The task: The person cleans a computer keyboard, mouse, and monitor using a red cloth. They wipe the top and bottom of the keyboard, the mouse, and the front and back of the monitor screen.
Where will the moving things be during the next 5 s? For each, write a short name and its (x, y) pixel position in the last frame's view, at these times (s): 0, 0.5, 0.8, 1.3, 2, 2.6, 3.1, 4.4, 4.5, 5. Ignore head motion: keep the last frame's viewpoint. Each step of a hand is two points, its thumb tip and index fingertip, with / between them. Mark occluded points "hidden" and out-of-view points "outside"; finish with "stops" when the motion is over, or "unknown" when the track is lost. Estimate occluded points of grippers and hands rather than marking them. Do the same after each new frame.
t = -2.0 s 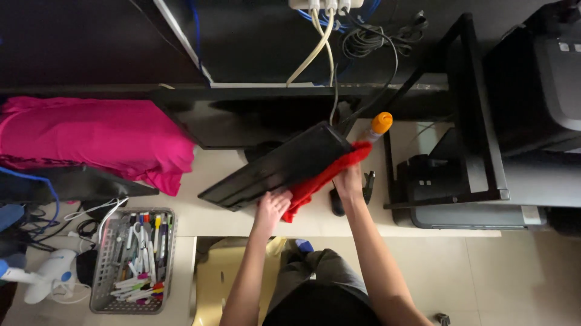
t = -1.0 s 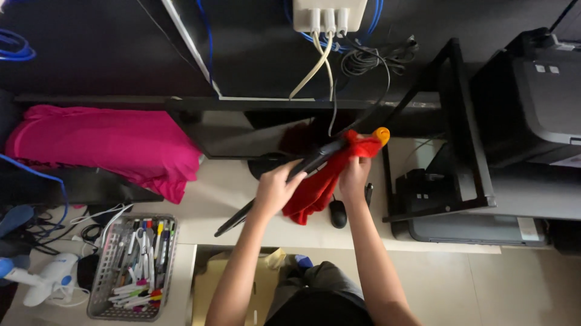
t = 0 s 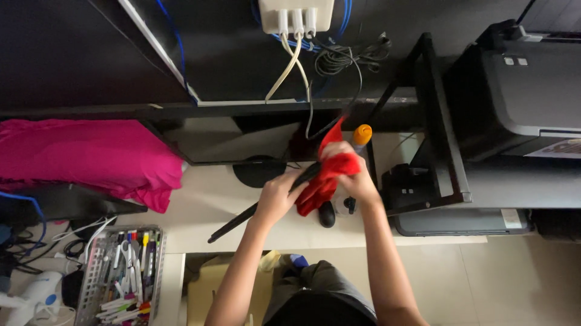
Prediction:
black keyboard: (272, 199) (269, 196) (252, 199) (256, 199) (235, 219) (229, 212) (243, 211) (239, 217) (242, 217) (248, 224)
red cloth: (329, 177) (322, 174) (313, 179) (314, 187) (312, 190) (279, 189) (306, 193) (300, 214) (303, 215) (307, 203)
left hand: (306, 182)/(303, 169) (304, 180)/(301, 171) (294, 178)/(289, 164) (215, 233)/(200, 243) (207, 246)/(215, 224) (201, 238)/(211, 221) (221, 234)/(219, 218) (215, 223)/(229, 206) (222, 219)/(230, 210) (220, 236)/(229, 226)
right hand: (329, 167)/(329, 156) (333, 154)/(325, 153) (311, 166)/(313, 158) (319, 165)/(320, 169) (306, 170)/(313, 154) (263, 206)/(253, 185) (301, 180)/(295, 178) (259, 223)/(250, 211) (260, 230)/(248, 217) (315, 184)/(313, 181)

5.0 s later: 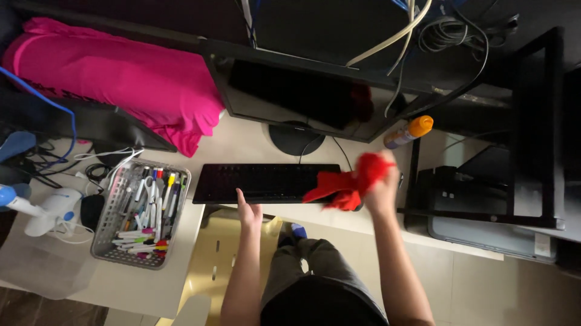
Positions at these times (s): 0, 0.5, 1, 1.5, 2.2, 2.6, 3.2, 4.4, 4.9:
black keyboard: (267, 184) (269, 182) (281, 184) stops
red cloth: (352, 183) (355, 187) (330, 194) (360, 199) (335, 186) (326, 193) (327, 194) (322, 196) (322, 199)
left hand: (236, 190)/(246, 181) (250, 190)/(251, 194) (323, 194)/(308, 164) (341, 184)/(343, 181) (318, 160)/(306, 145) (322, 176)/(318, 172) (308, 163)/(308, 160) (305, 164)/(302, 161) (310, 163)/(307, 163)
right hand: (365, 166)/(365, 162) (361, 165)/(370, 163) (335, 179)/(337, 173) (376, 194)/(366, 185) (356, 171)/(342, 164) (333, 159)/(326, 155) (323, 159)/(318, 155) (308, 176)/(305, 169) (305, 175)/(300, 166)

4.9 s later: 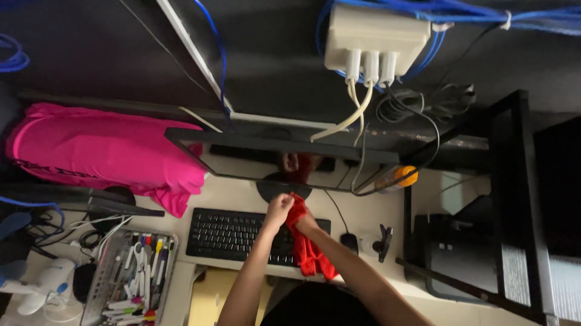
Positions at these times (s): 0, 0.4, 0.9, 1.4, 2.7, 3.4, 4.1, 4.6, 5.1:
red cloth: (308, 237) (304, 238) (321, 223) (375, 257) (322, 209) (329, 223) (336, 223) (337, 223) (363, 237)
black wired mouse: (350, 243) (350, 243) (360, 233) (369, 224) (320, 226) (315, 220) (327, 208) (330, 218) (356, 221)
left hand: (294, 200)/(292, 200) (277, 194)/(277, 194) (283, 211)/(288, 209) (356, 228)/(354, 211) (323, 247)/(321, 214) (321, 233)/(312, 208) (323, 212)/(320, 201) (324, 204)/(336, 205) (347, 205)/(353, 207)
right hand: (289, 213)/(284, 204) (288, 213)/(287, 209) (333, 208)/(321, 203) (375, 257)/(373, 237) (320, 183)/(313, 177) (319, 210)/(315, 201) (333, 197)/(331, 189) (343, 219)/(343, 209) (368, 224)/(369, 213)

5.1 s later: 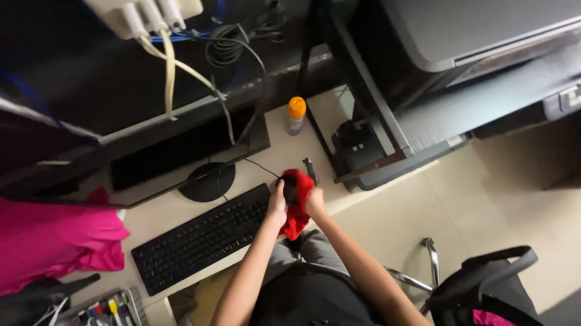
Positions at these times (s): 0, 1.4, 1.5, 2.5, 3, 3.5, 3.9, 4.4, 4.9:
red cloth: (297, 201) (302, 101) (291, 90) (271, 129) (268, 144) (259, 149) (252, 157) (230, 169) (228, 167)
black wired mouse: (289, 189) (294, 177) stops
left hand: (276, 179)/(285, 178) (226, 95)/(230, 83) (228, 89)/(227, 75) (242, 108)/(232, 79) (236, 108)/(228, 79) (213, 111)/(210, 94) (125, 144)/(105, 125) (125, 162)/(113, 146) (206, 187)/(207, 180)
right hand: (296, 188)/(292, 177) (278, 70)/(270, 54) (275, 66)/(267, 51) (273, 104)/(258, 93) (266, 118)/(254, 108) (267, 123)/(254, 113) (238, 143)/(228, 136) (195, 160)/(173, 160) (208, 169)/(198, 168)

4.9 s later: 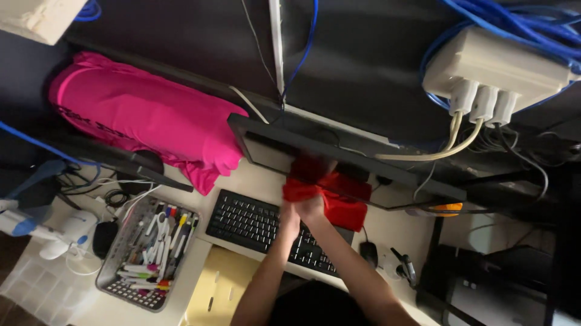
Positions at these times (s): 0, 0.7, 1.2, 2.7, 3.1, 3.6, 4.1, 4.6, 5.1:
red cloth: (327, 201) (290, 192) (276, 186) (226, 137) (225, 166) (326, 170) (297, 168) (384, 193) (400, 204)
left hand: (295, 201)/(299, 195) (259, 176)/(268, 163) (247, 165)/(255, 155) (224, 127)/(226, 126) (236, 181)/(240, 181) (291, 223)/(292, 203) (265, 148)/(248, 119) (273, 140)/(260, 116) (375, 172)/(376, 154)
right hand: (311, 191)/(303, 183) (293, 176)/(296, 144) (285, 177)/(288, 145) (289, 179)/(287, 148) (282, 221)/(275, 216) (300, 173)/(296, 166) (288, 170)/(290, 170) (388, 197)/(385, 183) (404, 203)/(404, 180)

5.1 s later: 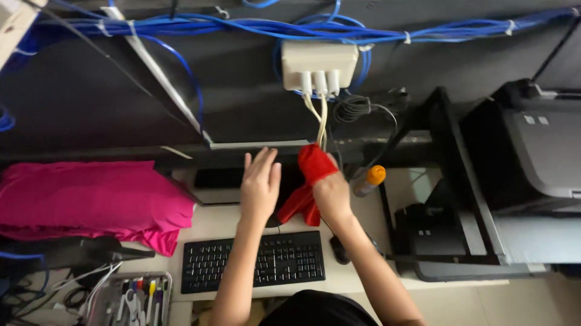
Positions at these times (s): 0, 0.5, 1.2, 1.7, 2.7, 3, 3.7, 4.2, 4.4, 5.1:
red cloth: (310, 181) (354, 182) (350, 189) (349, 187) (332, 212) (328, 215) (309, 218) (311, 217) (307, 218) (293, 225)
left hand: (278, 164)/(275, 151) (273, 164)/(273, 151) (277, 166)/(278, 152) (276, 166)/(277, 153) (278, 168)/(280, 153) (279, 168)/(280, 154) (277, 169)/(278, 154) (239, 208)/(244, 203) (251, 227)/(256, 224) (271, 221)/(271, 223)
right hand: (313, 179)/(303, 161) (356, 173)/(352, 154) (361, 171)/(366, 160) (354, 170)/(362, 164) (336, 201)/(343, 202) (336, 203)/(339, 201) (305, 206)/(305, 206) (315, 206)/(313, 211) (292, 207)/(292, 211) (277, 219)/(275, 219)

